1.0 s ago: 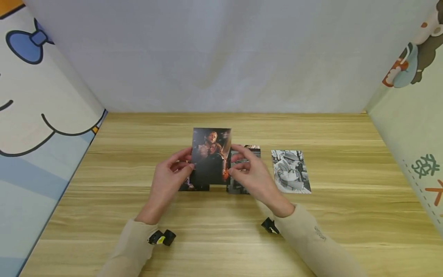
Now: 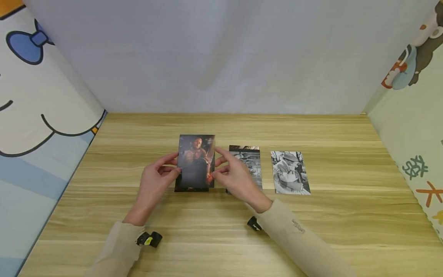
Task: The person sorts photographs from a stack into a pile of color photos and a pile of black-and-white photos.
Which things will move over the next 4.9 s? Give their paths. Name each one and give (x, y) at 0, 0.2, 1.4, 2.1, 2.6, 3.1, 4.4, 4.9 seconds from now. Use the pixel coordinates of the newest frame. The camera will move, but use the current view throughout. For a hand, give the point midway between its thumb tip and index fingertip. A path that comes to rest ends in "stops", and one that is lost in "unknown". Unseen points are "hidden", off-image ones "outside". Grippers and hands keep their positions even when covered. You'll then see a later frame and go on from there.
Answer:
dark color portrait photo: (196, 162) (195, 161) (192, 167) (192, 169) stops
left hand: (180, 159) (179, 159) (177, 163) (178, 166) (178, 167) (178, 167) (186, 158) (201, 158)
right hand: (212, 159) (211, 159) (206, 162) (206, 166) (205, 168) (205, 169) (217, 156) (233, 153)

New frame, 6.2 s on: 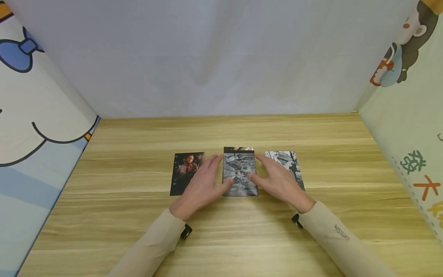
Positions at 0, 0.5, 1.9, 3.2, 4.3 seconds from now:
black-and-white group scene photo: (239, 173) (240, 173) (241, 173) (243, 164) (266, 162)
left hand: (225, 165) (224, 165) (226, 169) (222, 163) (244, 162)
right hand: (248, 162) (249, 165) (248, 165) (255, 158) (276, 156)

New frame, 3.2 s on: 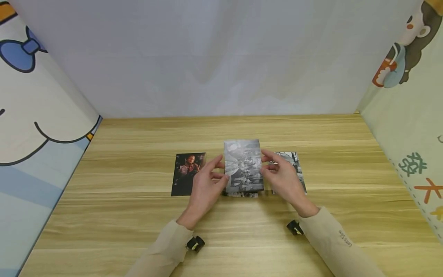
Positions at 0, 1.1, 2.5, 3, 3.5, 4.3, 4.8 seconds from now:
black-and-white group scene photo: (244, 165) (267, 163) (290, 165) (290, 168) (289, 170) stops
left hand: (223, 164) (245, 163) (268, 164) (268, 167) (267, 168) (265, 171) (266, 172)
right hand: (256, 158) (277, 157) (300, 159) (299, 161) (296, 164) (294, 166) (293, 167)

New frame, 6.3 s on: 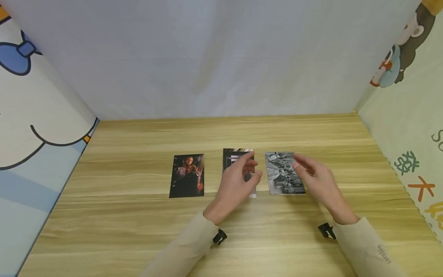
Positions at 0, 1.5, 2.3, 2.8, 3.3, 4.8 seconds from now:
left hand: (253, 160) (226, 168) (226, 169) (227, 171) (227, 171) (220, 166)
right hand: (287, 157) (249, 166) (247, 168) (244, 168) (245, 167) (252, 166)

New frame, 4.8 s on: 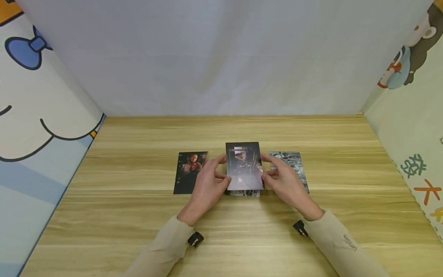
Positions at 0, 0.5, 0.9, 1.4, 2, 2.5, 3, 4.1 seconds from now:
dark reddish color interior photo: (244, 166) (244, 163) (241, 163) (237, 162) (228, 162) (221, 161) (212, 161) (196, 163)
left hand: (225, 165) (221, 162) (218, 161) (214, 162) (206, 162) (199, 163) (191, 163) (179, 162)
right hand: (257, 165) (257, 162) (254, 163) (251, 163) (243, 162) (236, 161) (228, 158) (213, 158)

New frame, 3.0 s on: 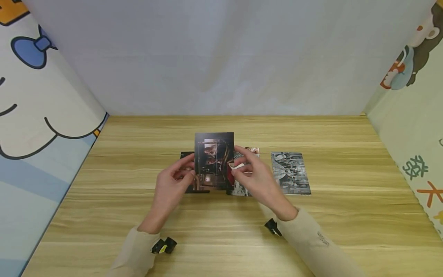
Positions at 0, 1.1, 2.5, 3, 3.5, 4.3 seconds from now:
dark reddish color interior photo: (214, 161) (198, 162) (193, 165) (192, 166) stops
left hand: (193, 162) (181, 161) (175, 161) (176, 163) stops
right hand: (230, 158) (215, 158) (209, 160) (208, 161) stops

